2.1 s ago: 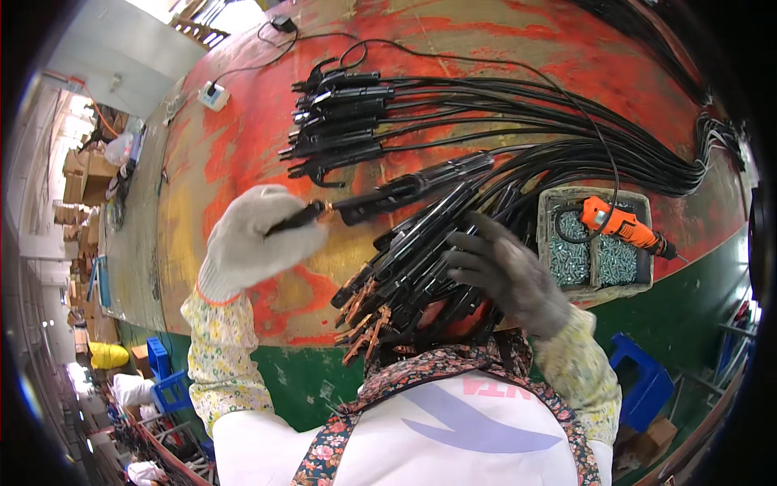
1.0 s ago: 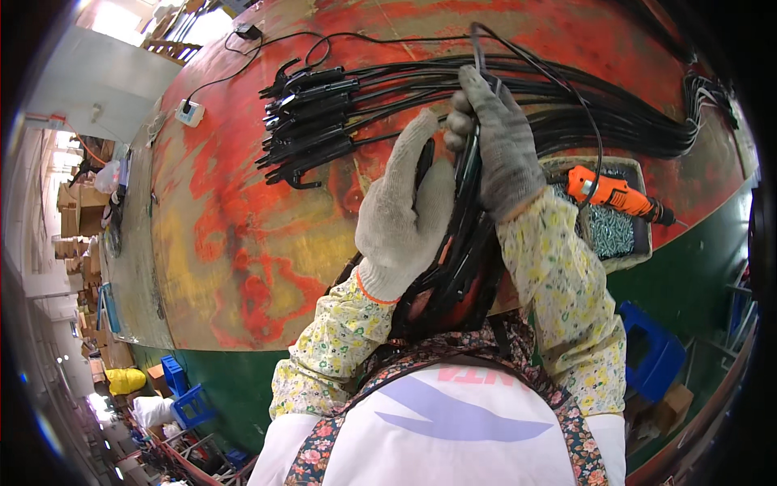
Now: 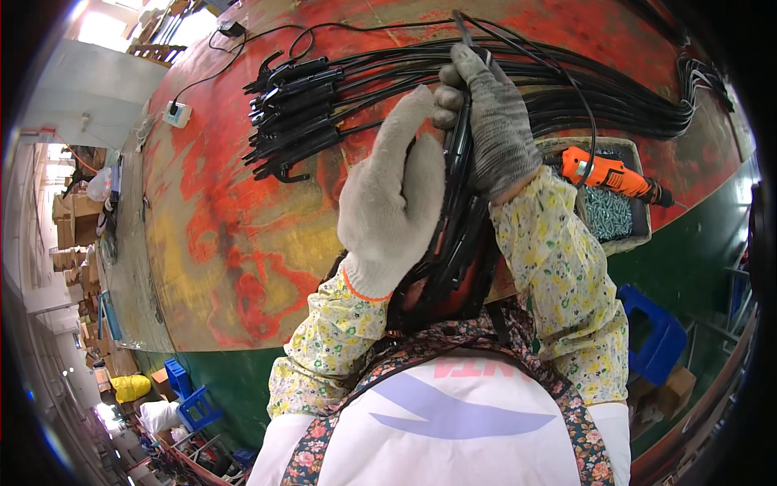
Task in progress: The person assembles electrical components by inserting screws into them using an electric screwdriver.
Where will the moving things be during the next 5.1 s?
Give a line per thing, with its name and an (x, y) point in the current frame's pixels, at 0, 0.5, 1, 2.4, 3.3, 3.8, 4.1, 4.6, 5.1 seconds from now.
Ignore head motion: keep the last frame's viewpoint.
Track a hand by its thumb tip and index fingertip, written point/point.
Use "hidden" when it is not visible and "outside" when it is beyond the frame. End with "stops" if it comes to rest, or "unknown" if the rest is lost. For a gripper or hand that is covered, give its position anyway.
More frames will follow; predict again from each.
orange electric screwdriver: (613, 175) (613, 175) (609, 174) (681, 185) (625, 190) (634, 212) (607, 198) (654, 186) (711, 207)
black electrode holder with cable: (456, 158) (466, 134) (457, 161) (465, 159) (469, 171) (467, 167) (467, 167) (469, 160) (468, 155)
left hand: (427, 140)/(424, 94) (496, 200)/(457, 143) (485, 191)/(475, 171) (500, 197)/(477, 167) (432, 163)/(488, 182) (446, 159)/(495, 211) (444, 162)/(489, 202) (445, 160)/(481, 189) (500, 197)/(489, 194)
right hand: (461, 50)/(457, 65) (456, 69)/(476, 49) (612, 186)/(609, 145) (674, 171)/(683, 143) (654, 171)/(653, 133) (656, 194)/(674, 132) (594, 179)/(602, 108) (638, 175)/(662, 123) (687, 188)/(705, 170)

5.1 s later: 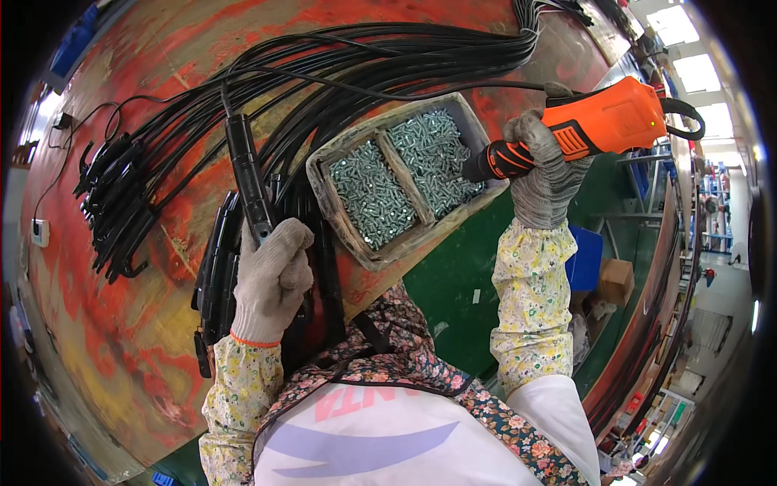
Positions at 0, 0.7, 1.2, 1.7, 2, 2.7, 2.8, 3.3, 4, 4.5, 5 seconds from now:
orange electric screwdriver: (573, 131) (556, 129) (548, 126) (595, 131) (594, 127) (568, 126) (545, 120) (393, 128) (228, 215) (183, 232) (510, 140)
black electrode holder with cable: (253, 194) (253, 195) (254, 193) (253, 190) (253, 191) (251, 196) (260, 193) (264, 198) (274, 193) (277, 195) (251, 200)
left hand: (299, 224)/(291, 223) (300, 230)/(307, 225) (299, 227)/(301, 220) (297, 234)/(308, 228) (300, 232)/(304, 224) (301, 236)/(282, 212) (312, 237)/(289, 212) (310, 229)/(296, 208) (322, 228)/(293, 200) (319, 234)/(289, 202) (292, 246)/(279, 211)
right hand: (531, 121)/(555, 92) (506, 126)/(529, 98) (501, 124)/(519, 104) (583, 112)/(593, 101) (584, 106)/(592, 99) (581, 104)/(584, 88) (574, 93)/(569, 72) (432, 72)/(423, 57) (310, 136)/(331, 51) (234, 144)/(269, 22) (490, 73)/(498, 64)

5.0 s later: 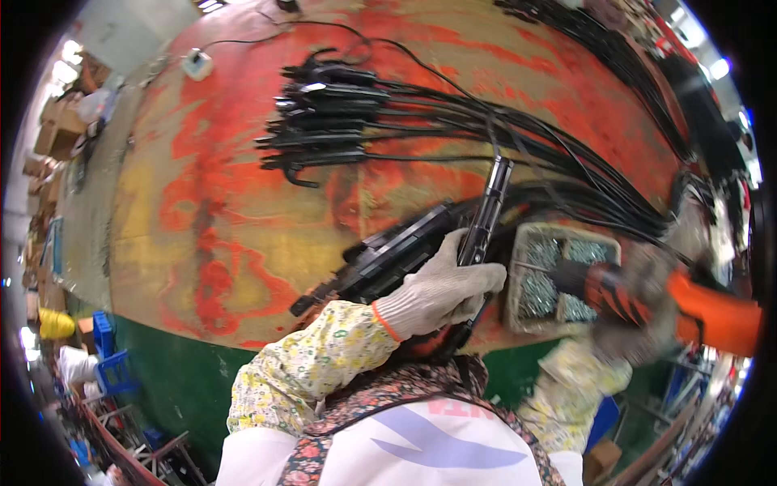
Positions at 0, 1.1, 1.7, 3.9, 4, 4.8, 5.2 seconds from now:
orange electric screwdriver: (662, 304) (586, 268) (586, 268) (586, 268) (586, 268) (662, 270) (646, 251)
black electrode holder with cable: hidden (389, 252) (385, 210) (466, 214) (470, 213) (476, 213) (480, 214)
left hand: (504, 281)/(487, 245) (332, 301)/(327, 291) (316, 261)/(298, 254) (491, 262)/(485, 228) (491, 263)/(486, 229) (494, 251)/(487, 232) (500, 258)/(487, 241)
right hand: (666, 261)/(667, 255) (580, 308)/(588, 289) (513, 167)/(488, 151) (601, 246)/(624, 212) (603, 260)/(623, 228) (662, 262)/(672, 235) (630, 229)/(662, 219)

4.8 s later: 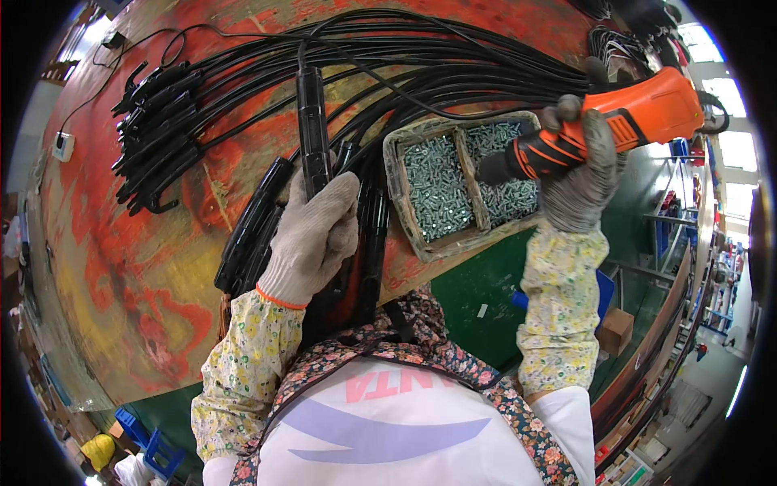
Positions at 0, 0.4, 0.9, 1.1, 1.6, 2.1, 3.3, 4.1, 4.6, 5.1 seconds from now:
orange electric screwdriver: (597, 128) (564, 108) (592, 132) (562, 148) (504, 145) (535, 161) (645, 154) (633, 164) (614, 151) (619, 156)
left hand: (352, 181)/(343, 161) (360, 187)/(344, 173) (312, 167)/(360, 200) (289, 163)/(366, 201) (281, 166)/(350, 179) (293, 162)/(364, 205) (353, 186)/(346, 188) (362, 200)/(352, 179) (364, 202)/(352, 172) (366, 201)/(352, 171)
right hand: (593, 116)/(596, 78) (528, 85)/(574, 62) (623, 107)/(618, 92) (600, 114)/(589, 97) (532, 107)/(525, 89) (556, 127)/(566, 91) (611, 131)/(640, 110) (634, 146)/(647, 132) (601, 130)/(629, 121) (609, 134)/(629, 129)

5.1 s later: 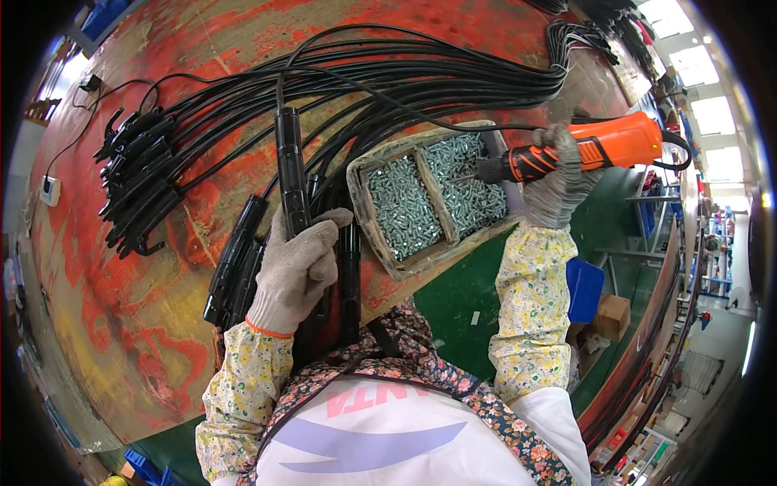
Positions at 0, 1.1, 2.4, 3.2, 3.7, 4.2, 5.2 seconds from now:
orange electric screwdriver: (574, 149) (451, 119) (318, 137) (522, 145) (439, 162) (457, 165) (457, 165)
black electrode holder with cable: (293, 186) (304, 184) (314, 186) (128, 196) (123, 141) stops
black electrode holder with cable: (234, 259) (234, 259) (234, 259) (234, 259) (234, 259) (211, 251) (206, 263)
left hand: (331, 230)/(318, 202) (341, 226)/(327, 202) (350, 230)/(323, 204) (127, 236)/(108, 202) (151, 232)/(143, 204) (184, 320)/(182, 306) (159, 338)/(151, 323)
right hand: (561, 130)/(583, 120) (463, 83)/(478, 46) (286, 133)/(336, 27) (516, 170)/(528, 109) (485, 179)/(479, 155) (271, 244)/(257, 209) (260, 143)/(246, 145)

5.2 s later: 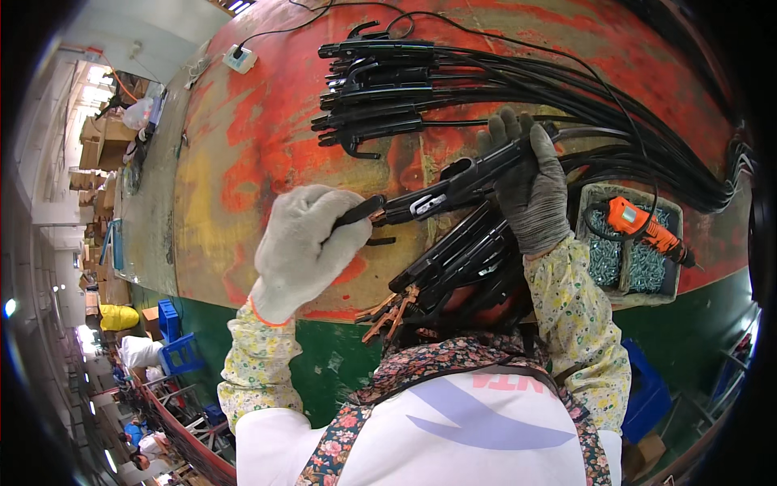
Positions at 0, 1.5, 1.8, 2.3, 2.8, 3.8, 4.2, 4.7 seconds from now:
black electrode holder with cable: (443, 192) (539, 199) (554, 209) (567, 215) (569, 208) (563, 208) (566, 215) (588, 229)
left hand: (365, 227)/(363, 209) (527, 159)/(525, 109) (549, 168)/(555, 119) (557, 181)/(576, 133) (576, 172)/(595, 141) (547, 251)/(537, 188) (534, 259)/(514, 226) (536, 260)/(539, 232)
right hand: (545, 127)/(525, 120) (586, 91)/(579, 98) (604, 104)/(595, 107) (628, 118)/(613, 108) (622, 106)/(614, 111) (639, 114)/(634, 128) (651, 127)/(644, 141) (673, 141)/(661, 151)

